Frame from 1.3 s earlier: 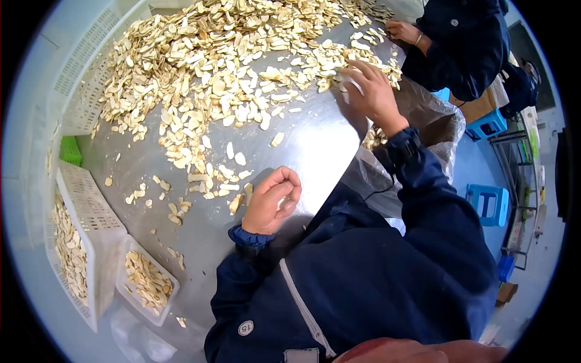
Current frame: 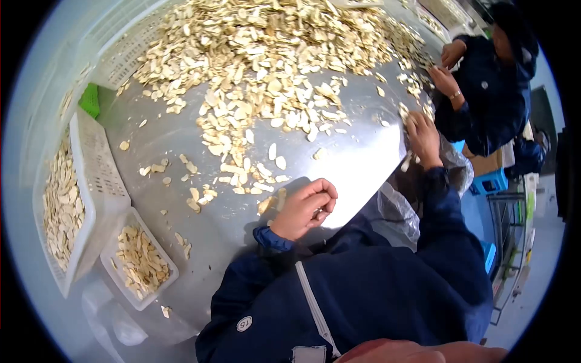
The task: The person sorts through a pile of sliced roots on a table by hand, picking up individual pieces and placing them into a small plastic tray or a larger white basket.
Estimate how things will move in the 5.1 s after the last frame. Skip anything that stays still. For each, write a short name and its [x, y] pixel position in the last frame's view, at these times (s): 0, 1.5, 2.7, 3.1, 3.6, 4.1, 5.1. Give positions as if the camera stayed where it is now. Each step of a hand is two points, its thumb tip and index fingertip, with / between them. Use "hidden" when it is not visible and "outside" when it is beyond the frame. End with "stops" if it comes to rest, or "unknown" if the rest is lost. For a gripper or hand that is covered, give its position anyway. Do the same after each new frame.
handful of pale root slices: [319, 211] [296, 196] [306, 204] [304, 200] [304, 198] hidden hidden
left hand: [328, 197]/[334, 198] [302, 178]/[303, 175] [313, 186]/[319, 184] [311, 184]/[316, 182] [306, 178]/[315, 178] [302, 179]/[307, 172] [271, 171]/[277, 168]
right hand: [411, 121]/[411, 114] [217, 56]/[216, 36] [295, 114]/[294, 109] [275, 129]/[269, 124] [283, 110]/[284, 104] [247, 139]/[235, 134] [235, 137]/[226, 134]

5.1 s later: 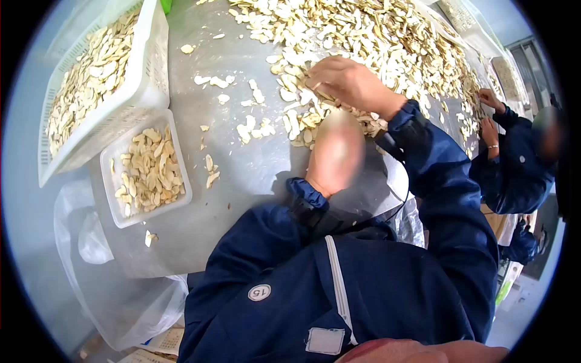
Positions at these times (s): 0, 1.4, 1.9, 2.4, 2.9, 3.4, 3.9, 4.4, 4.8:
handful of pale root slices: hidden [352, 156] [353, 152] [365, 177] [365, 169] [366, 172] [366, 179] stops
left hand: [343, 134]/[350, 134] [357, 136]/[369, 150] [344, 125]/[369, 135] [380, 155]/[379, 167] [367, 138]/[383, 156] [376, 153]/[385, 160] [380, 168]/[385, 165] [380, 166]/[384, 167] [382, 169]/[387, 171]
right hand: [323, 88]/[315, 81] [325, 92]/[333, 84] [375, 118]/[372, 110] [371, 118]/[371, 111] [388, 129]/[388, 126] [385, 121]/[384, 115] [404, 141]/[397, 131] [393, 115]/[392, 106] [378, 102]/[378, 96]

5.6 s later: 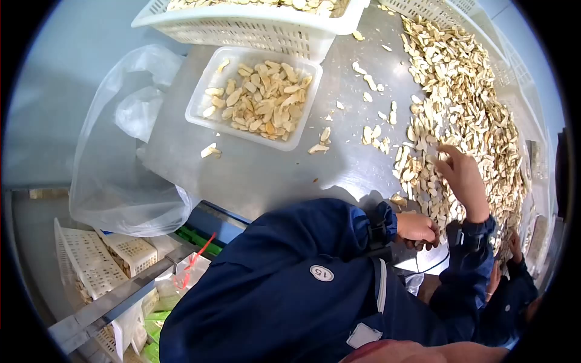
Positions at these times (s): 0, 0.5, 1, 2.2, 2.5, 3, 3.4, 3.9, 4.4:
handful of pale root slices: [423, 241] [414, 249] [418, 243] [425, 230] [429, 224] [418, 250] stops
left hand: [432, 242]/[433, 247] [430, 249]/[429, 254] [433, 242]/[431, 248] [440, 219]/[440, 229] [442, 200]/[445, 224] [433, 248]/[430, 255] stops
right hand: [438, 159]/[440, 150] [442, 200]/[441, 195] [454, 175]/[453, 167] [445, 180]/[449, 174] [460, 203]/[460, 194] [451, 218]/[459, 204] [460, 217]/[460, 206] [464, 221]/[464, 211] [459, 219]/[460, 214]

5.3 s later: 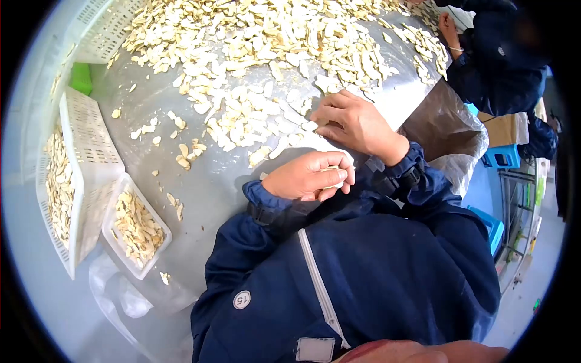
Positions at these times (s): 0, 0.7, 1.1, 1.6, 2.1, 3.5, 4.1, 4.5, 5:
handful of pale root slices: [336, 182] [333, 183] [325, 183] [324, 176] [322, 168] [326, 148] stops
yellowish root slice: hidden hidden hidden hidden hidden [377, 79] [202, 162] hidden hidden
left hand: [347, 174]/[350, 184] [345, 169]/[351, 175] [347, 179]/[352, 184] [348, 184]/[350, 189] [337, 147]/[344, 156] [332, 128]/[339, 135] [325, 133]/[334, 139] [331, 128]/[339, 129] [327, 124]/[335, 132]
right hand: [322, 129]/[319, 118] [313, 110]/[311, 102] [260, 124]/[257, 113] [261, 138]/[237, 127] [396, 95]/[394, 84] [383, 90]/[382, 80] [220, 165]/[201, 148] [331, 91]/[318, 71] [364, 67]/[363, 52]

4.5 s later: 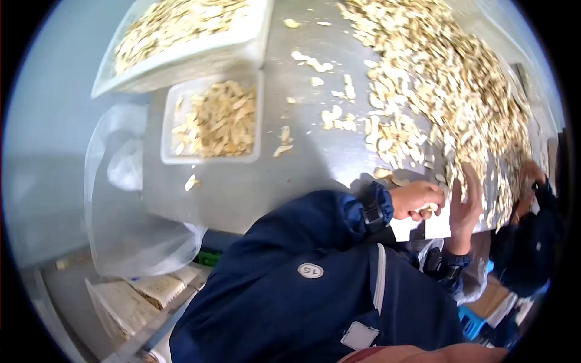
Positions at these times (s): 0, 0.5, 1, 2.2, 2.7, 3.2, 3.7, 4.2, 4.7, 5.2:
handful of pale root slices: [428, 208] [430, 209] [429, 208] [429, 208] [429, 208] [428, 208] [433, 196] [430, 203] stops
oval pale root slice: hidden hidden hidden hidden [464, 198] [461, 197] [446, 197] [459, 200] hidden hidden
left hand: [441, 202]/[442, 207] [442, 199]/[441, 207] [442, 199]/[441, 206] [442, 198]/[441, 206] [442, 199]/[441, 206] [444, 197]/[446, 198] [444, 202]/[442, 198] [444, 180]/[447, 195] [440, 180]/[444, 197] [443, 190]/[446, 197]
right hand: [457, 181]/[463, 165] [476, 184]/[482, 174] [479, 158]/[481, 142] [459, 201]/[463, 197] [467, 206]/[466, 199] [461, 206]/[456, 204] [448, 204]/[436, 209] [464, 210]/[463, 199] [499, 185]/[500, 184] [470, 198]/[476, 185]

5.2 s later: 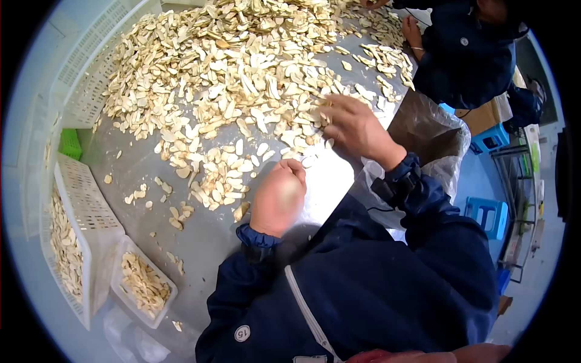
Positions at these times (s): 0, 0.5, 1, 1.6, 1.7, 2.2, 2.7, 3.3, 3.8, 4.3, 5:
handful of pale root slices: [288, 191] [289, 192] [290, 192] [292, 191] [291, 188] [292, 191] [293, 190] [292, 187] [291, 198] [300, 188] [295, 191]
small pale root slice: hidden hidden hidden [346, 110] [326, 137] hidden hidden hidden hidden hidden hidden
left hand: [286, 169]/[299, 167] [286, 167]/[296, 166] [289, 169]/[301, 166] [287, 167]/[304, 164] [284, 164]/[305, 160] [290, 168]/[299, 168] [290, 169]/[301, 169] [286, 164]/[304, 166] [291, 175]/[301, 169] [298, 172]/[311, 170] [295, 177]/[307, 176]
right hand: [334, 123]/[324, 109] [379, 111]/[377, 103] [368, 110]/[364, 102] [349, 118]/[350, 111] [333, 134]/[328, 128] [373, 97]/[370, 90] [356, 108]/[354, 100] [330, 134]/[322, 125] [348, 107]/[346, 100] [333, 110]/[332, 102] [283, 128]/[266, 114]

